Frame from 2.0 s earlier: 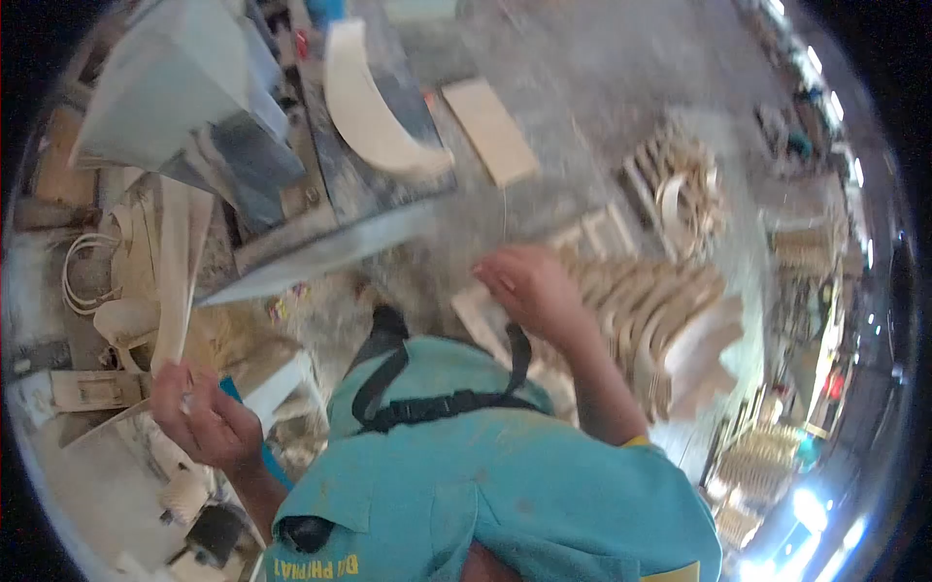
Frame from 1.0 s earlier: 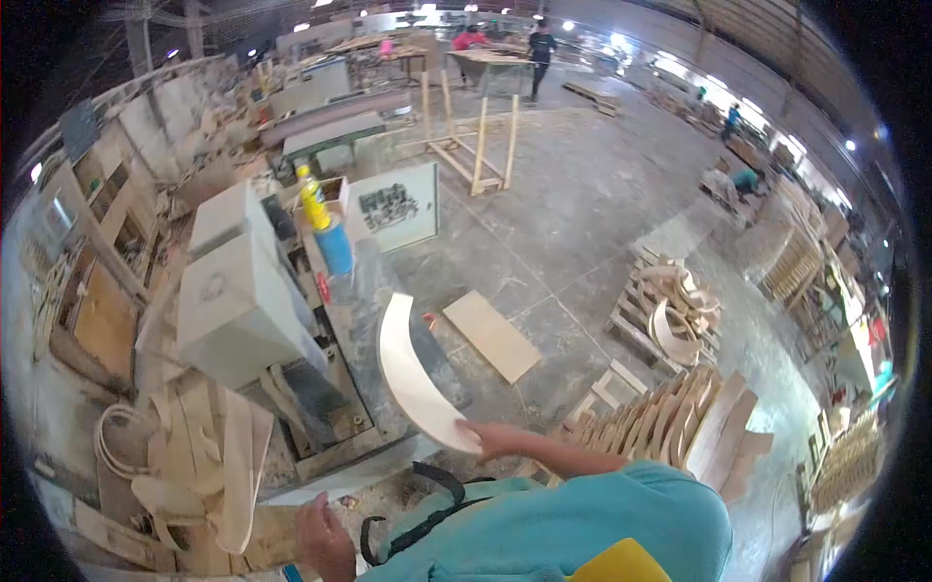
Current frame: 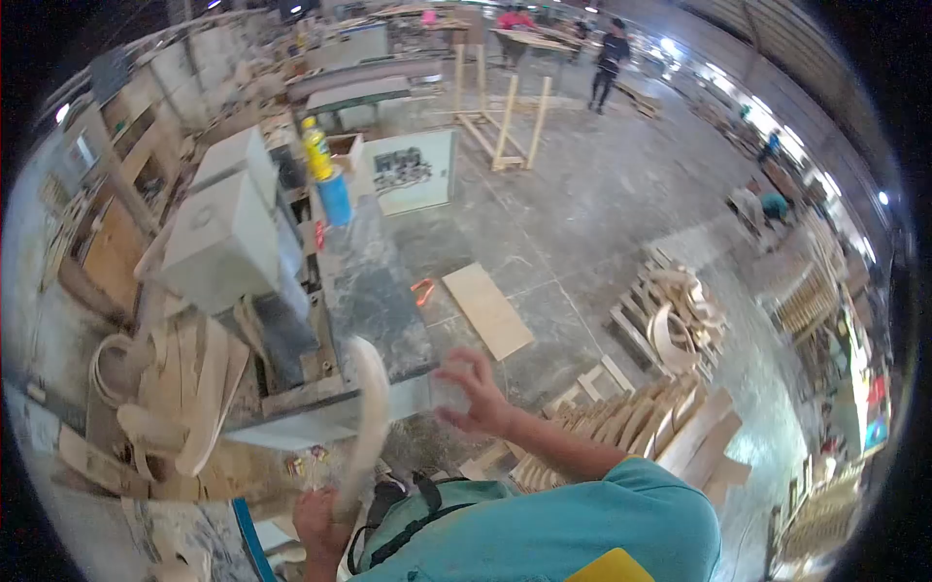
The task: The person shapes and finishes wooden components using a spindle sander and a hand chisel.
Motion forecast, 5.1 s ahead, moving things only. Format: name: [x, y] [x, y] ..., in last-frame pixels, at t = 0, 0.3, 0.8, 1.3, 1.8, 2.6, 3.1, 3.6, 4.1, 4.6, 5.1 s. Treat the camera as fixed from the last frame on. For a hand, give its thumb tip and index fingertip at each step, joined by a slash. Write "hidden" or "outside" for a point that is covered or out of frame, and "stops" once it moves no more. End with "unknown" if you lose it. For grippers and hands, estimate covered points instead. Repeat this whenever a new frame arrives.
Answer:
curved pale wooden piece: [370, 425] [202, 437] [235, 545] [218, 579] outside [202, 561] outside outside outside outside outside
left hand: [357, 507]/[338, 493] [260, 529]/[241, 513] outside outside/[224, 580] [164, 543]/[167, 542] [166, 543]/[165, 536] [167, 550]/[169, 542] [184, 565]/[178, 557] [184, 576]/[179, 573] outside/[179, 578] outside
right hand: [435, 414]/[437, 365] [321, 530]/[289, 494] [257, 541]/[249, 525] [216, 547]/[208, 539] [206, 557]/[203, 560] [191, 547]/[192, 542] [211, 557]/[206, 552] outside/[220, 581] [191, 558]/[190, 554] [129, 573]/[129, 571] outside

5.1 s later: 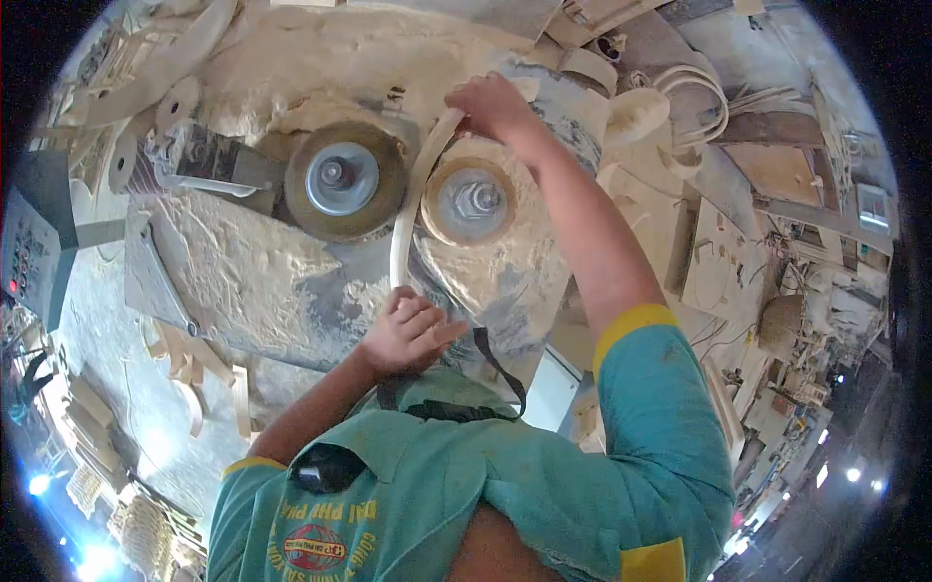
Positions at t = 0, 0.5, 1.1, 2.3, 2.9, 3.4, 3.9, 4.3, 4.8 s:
curved pale wooden piece: [409, 208] [409, 207] [564, 125] [554, 193] [554, 193] [554, 193] hidden hidden hidden
left hand: [441, 339]/[455, 323] [351, 349]/[356, 329] [335, 383]/[339, 369] [397, 380]/[407, 379] [442, 450]/[446, 443] outside outside outside outside
right hand: [459, 128]/[457, 109] [477, 115]/[468, 97] [608, 166]/[617, 152] [429, 467]/[430, 463] [426, 553]/[432, 547] outside outside outside outside

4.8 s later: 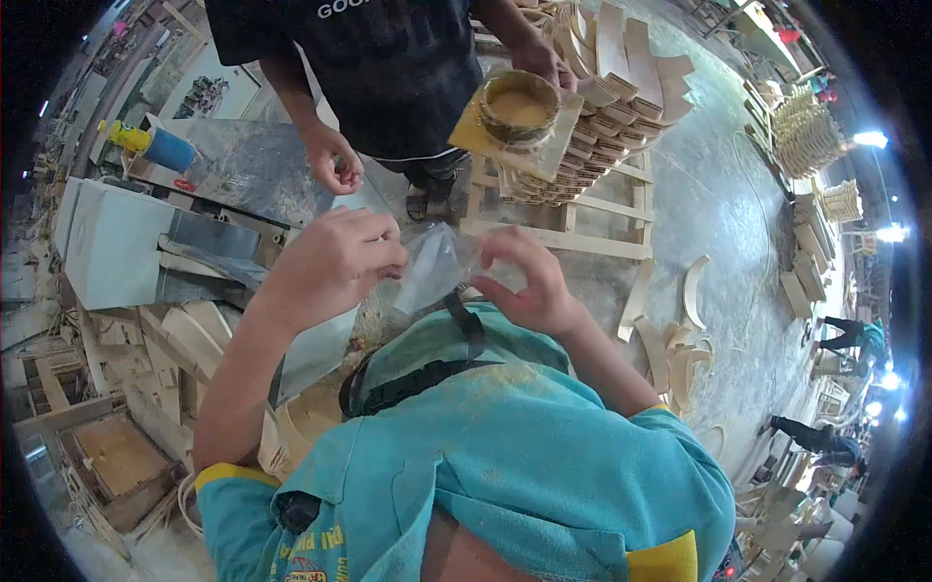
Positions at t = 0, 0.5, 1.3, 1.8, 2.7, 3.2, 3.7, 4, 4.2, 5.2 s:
small clear plastic bag: [431, 266] [462, 226] [452, 211] [453, 222] [449, 219] [431, 258] [414, 260] [404, 260] [400, 280] [400, 308]
left hand: [384, 273]/[393, 264] [443, 248]/[444, 232] [431, 237]/[434, 228] [425, 243]/[434, 233] [432, 252]/[437, 244] [414, 293]/[419, 282] [407, 265]/[379, 282] [412, 270]/[379, 282] [406, 276]/[372, 283] [372, 317]/[382, 298]
right hand: [474, 293]/[474, 243] [478, 226]/[444, 228] [464, 288]/[485, 185] [443, 280]/[469, 163] [488, 253]/[472, 229] [458, 266]/[460, 253] [422, 267]/[450, 270] [433, 275]/[435, 241] [419, 264]/[400, 237] [429, 283]/[400, 281]

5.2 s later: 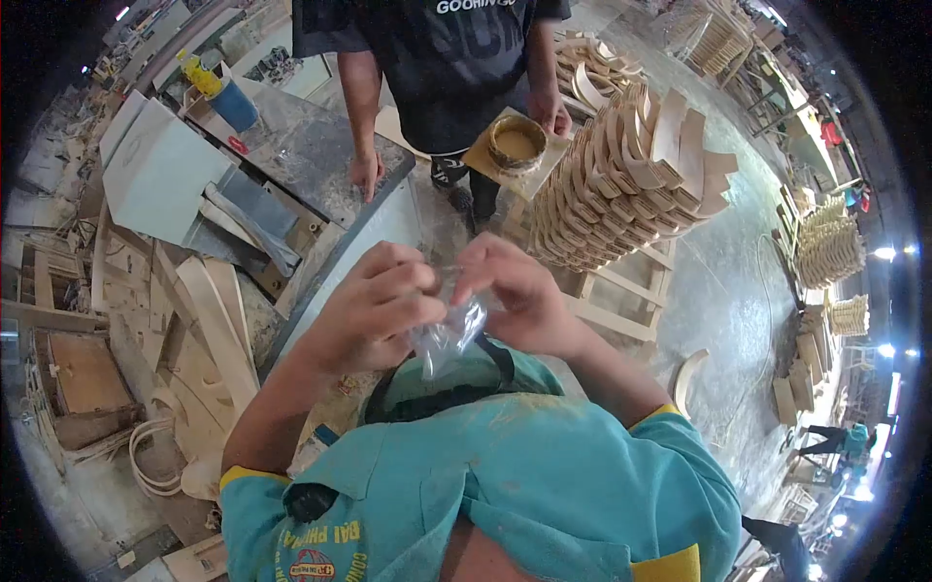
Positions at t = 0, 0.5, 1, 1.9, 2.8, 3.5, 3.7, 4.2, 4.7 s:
small clear plastic bag: [446, 326] [458, 374] [474, 382] [494, 329] [493, 361] [489, 309] [512, 270] [528, 259] [541, 260]
left hand: [413, 327]/[435, 312] [462, 345]/[457, 336] [409, 401]/[419, 393] [480, 320]/[443, 330] [471, 387]/[459, 369] [441, 326]/[469, 317] [462, 291]/[497, 275] [496, 257]/[523, 250] [510, 266]/[523, 249]
right hand: [475, 311]/[457, 302] [491, 357]/[477, 346] [541, 364]/[526, 381] [504, 294]/[546, 315] [548, 386]/[541, 375] [531, 349]/[515, 332] [522, 352]/[567, 220] [549, 282]/[556, 262] [569, 284]/[573, 270]

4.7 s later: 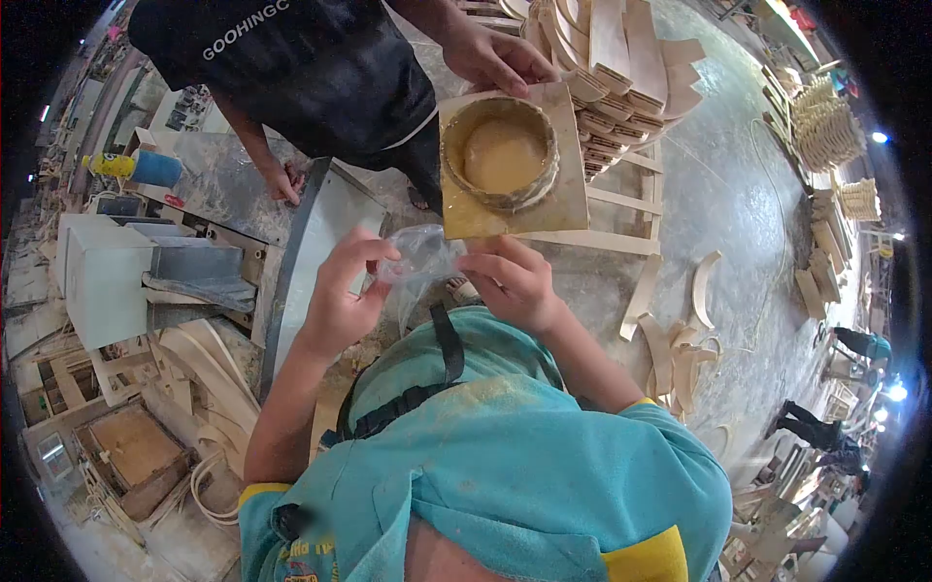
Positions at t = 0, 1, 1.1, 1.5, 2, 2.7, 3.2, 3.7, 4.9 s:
small clear plastic bag: [422, 260] [443, 271] [445, 273] [435, 275] [432, 279] [433, 280] [440, 275] [438, 275] [446, 283]
left hand: [391, 278]/[392, 259] [409, 254]/[400, 235] [406, 253]/[396, 234] [402, 255]/[389, 236] [403, 264]/[386, 243] [394, 265]/[379, 244] [407, 265]/[391, 244] [404, 264]/[393, 247] [409, 275]/[400, 261]
right hand: [472, 272]/[463, 262] [495, 276]/[494, 272] [495, 274]/[500, 276] [497, 282]/[496, 273] [503, 286]/[505, 283] [504, 288]/[501, 275] [510, 292]/[504, 283] [512, 293]/[505, 290] [511, 303]/[508, 293]

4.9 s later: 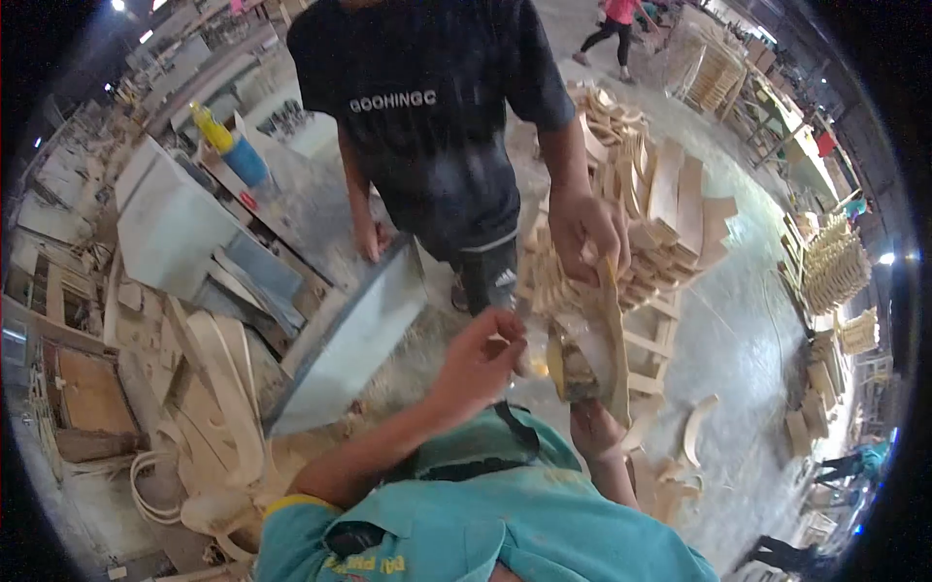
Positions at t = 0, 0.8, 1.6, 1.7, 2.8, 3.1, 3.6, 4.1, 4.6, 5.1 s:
small clear plastic bag: [534, 364] [539, 381] [532, 381] [531, 381] [518, 376] [517, 381] [518, 374] [527, 389] [513, 393] [510, 395]
left hand: [521, 347]/[518, 334] [530, 356]/[527, 348] [526, 362]/[529, 348] [524, 364]/[527, 348] [515, 346]/[517, 325] [514, 343]/[513, 325] [513, 337]/[515, 317] [515, 349]/[516, 329] [506, 356]/[505, 341] [496, 352]/[497, 339]
right hand: [569, 394]/[572, 384] [578, 410]/[581, 405] [577, 416]/[572, 411] [574, 416]/[571, 412] [571, 402]/[572, 407] [573, 403]/[574, 405] [580, 405]/[576, 407] [586, 419]/[583, 419] [576, 416]/[573, 412] [575, 414]/[572, 414]

